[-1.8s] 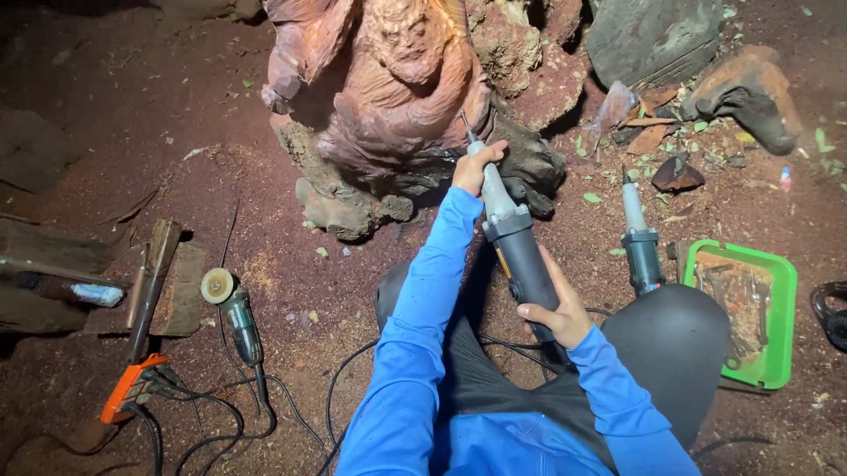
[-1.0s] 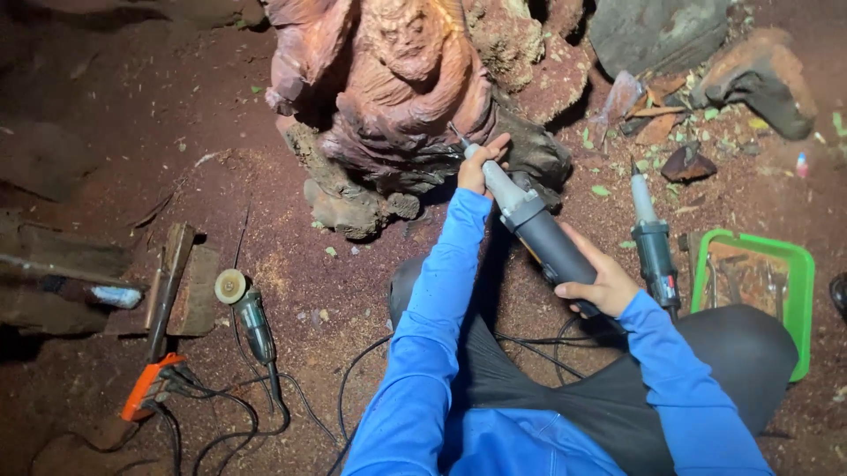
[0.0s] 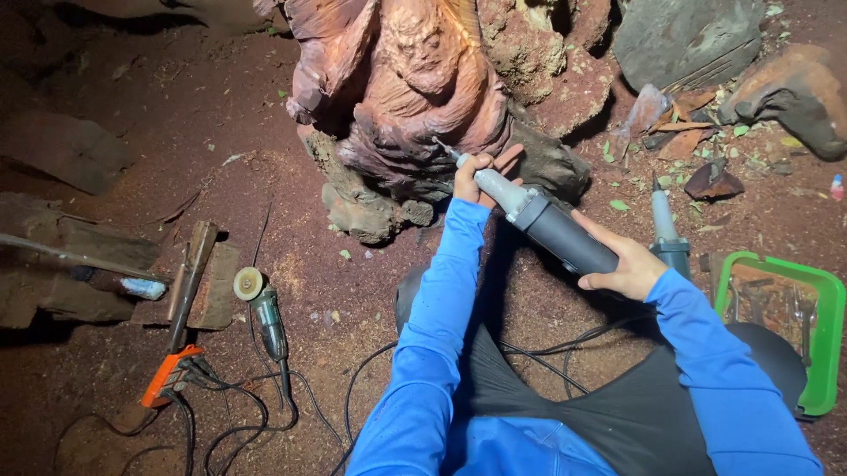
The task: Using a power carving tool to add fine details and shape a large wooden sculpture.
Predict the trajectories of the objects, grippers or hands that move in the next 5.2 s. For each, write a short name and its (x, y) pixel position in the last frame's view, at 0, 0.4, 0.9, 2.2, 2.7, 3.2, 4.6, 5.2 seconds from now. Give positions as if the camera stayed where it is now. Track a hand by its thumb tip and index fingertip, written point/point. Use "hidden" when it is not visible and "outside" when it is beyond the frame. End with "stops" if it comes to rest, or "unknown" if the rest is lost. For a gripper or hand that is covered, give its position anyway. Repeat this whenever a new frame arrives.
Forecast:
left hand: (486, 153)/(486, 163) (490, 152)/(489, 162) (494, 150)/(494, 155) (503, 155)/(514, 146) (508, 154)/(516, 148) (509, 153)/(516, 143) (513, 153)/(518, 143) (516, 154)/(520, 143)
right hand: (579, 290)/(572, 217) (576, 291)/(572, 218) (575, 291)/(572, 219) (580, 289)/(579, 222) (578, 291)/(578, 223) (580, 292)/(579, 224) (567, 296)/(573, 229) (554, 302)/(568, 237)

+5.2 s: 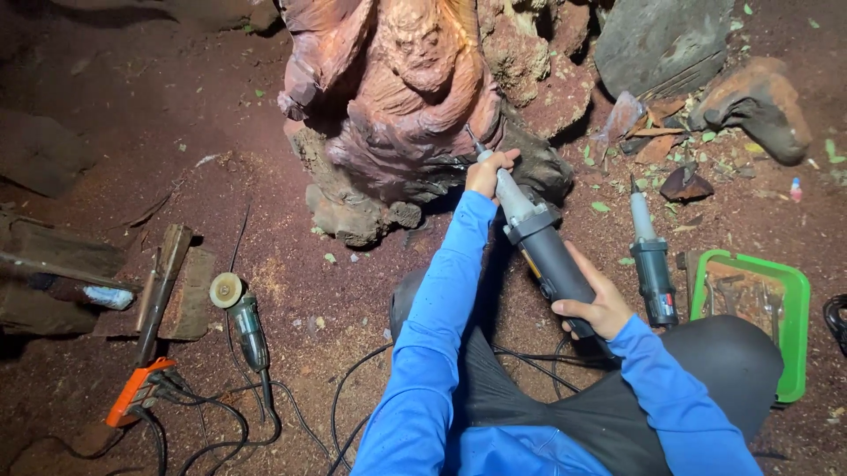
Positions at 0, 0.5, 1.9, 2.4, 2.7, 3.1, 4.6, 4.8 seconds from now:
black and grey die grinder: (539, 237) (530, 239) (512, 246) (510, 248) (508, 249) (510, 249) (514, 240) (514, 239)
right hand: (550, 307)/(562, 241) (536, 311)/(556, 248) (504, 310)/(538, 254) (501, 313)/(531, 257) (500, 314)/(528, 258) (503, 318)/(533, 259) (509, 306)/(536, 250) (510, 308)/(536, 250)

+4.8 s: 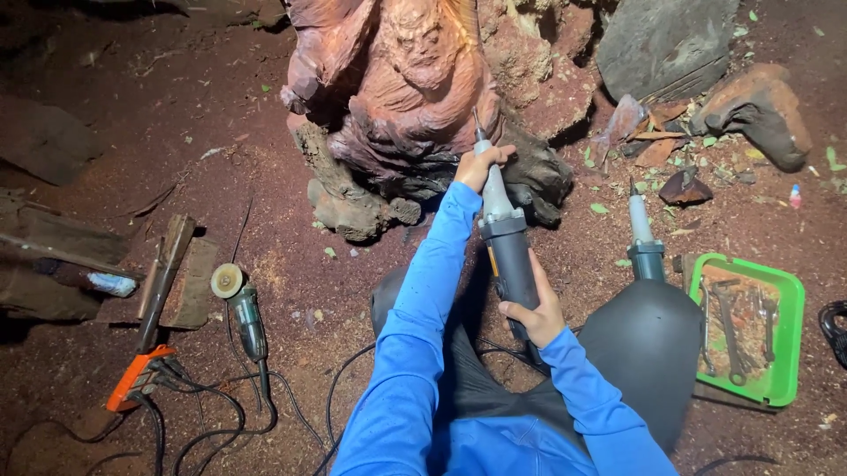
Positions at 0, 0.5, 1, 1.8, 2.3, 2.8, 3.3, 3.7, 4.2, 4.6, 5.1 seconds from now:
right hand: (499, 304)/(527, 248) (500, 304)/(528, 247) (501, 305)/(528, 248) (504, 307)/(530, 246) (507, 305)/(536, 245) stops

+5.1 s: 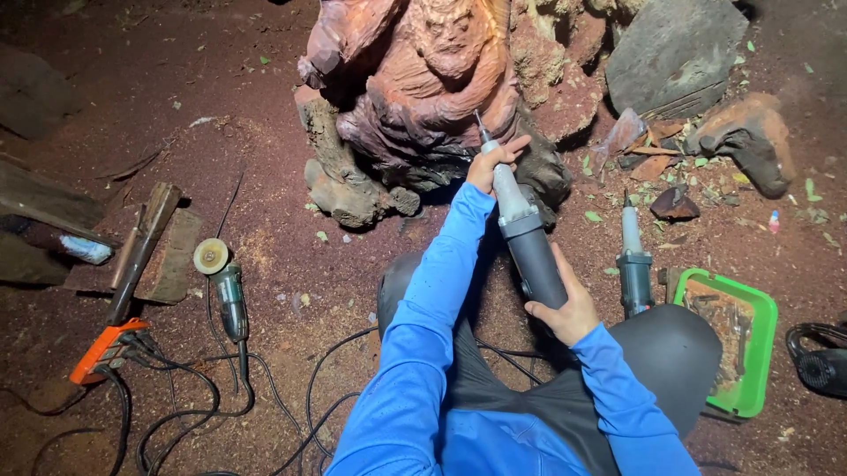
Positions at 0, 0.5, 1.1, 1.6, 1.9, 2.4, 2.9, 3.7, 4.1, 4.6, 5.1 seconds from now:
black and grey die grinder: (524, 234) (526, 238) (519, 239) (518, 241) (518, 242) (522, 242) (519, 240) (520, 238) (521, 235) (521, 234) (509, 224)
left hand: (513, 157)/(523, 148) (508, 159)/(520, 149) (511, 157)/(515, 142) (505, 161)/(516, 146) (503, 161)/(516, 147) (513, 157)/(518, 143) (515, 154)/(519, 138) (517, 151)/(519, 140) (518, 148)/(520, 140) (521, 146)/(523, 142) (514, 139)/(515, 137)
right hand: (520, 306)/(551, 242) (525, 305)/(553, 240) (512, 312)/(542, 250) (515, 311)/(546, 246) (515, 311)/(544, 244) (511, 306)/(547, 247) (506, 307)/(543, 249) (509, 305)/(545, 249) (510, 303)/(544, 247) (509, 301)/(545, 247) (497, 297)/(537, 242)

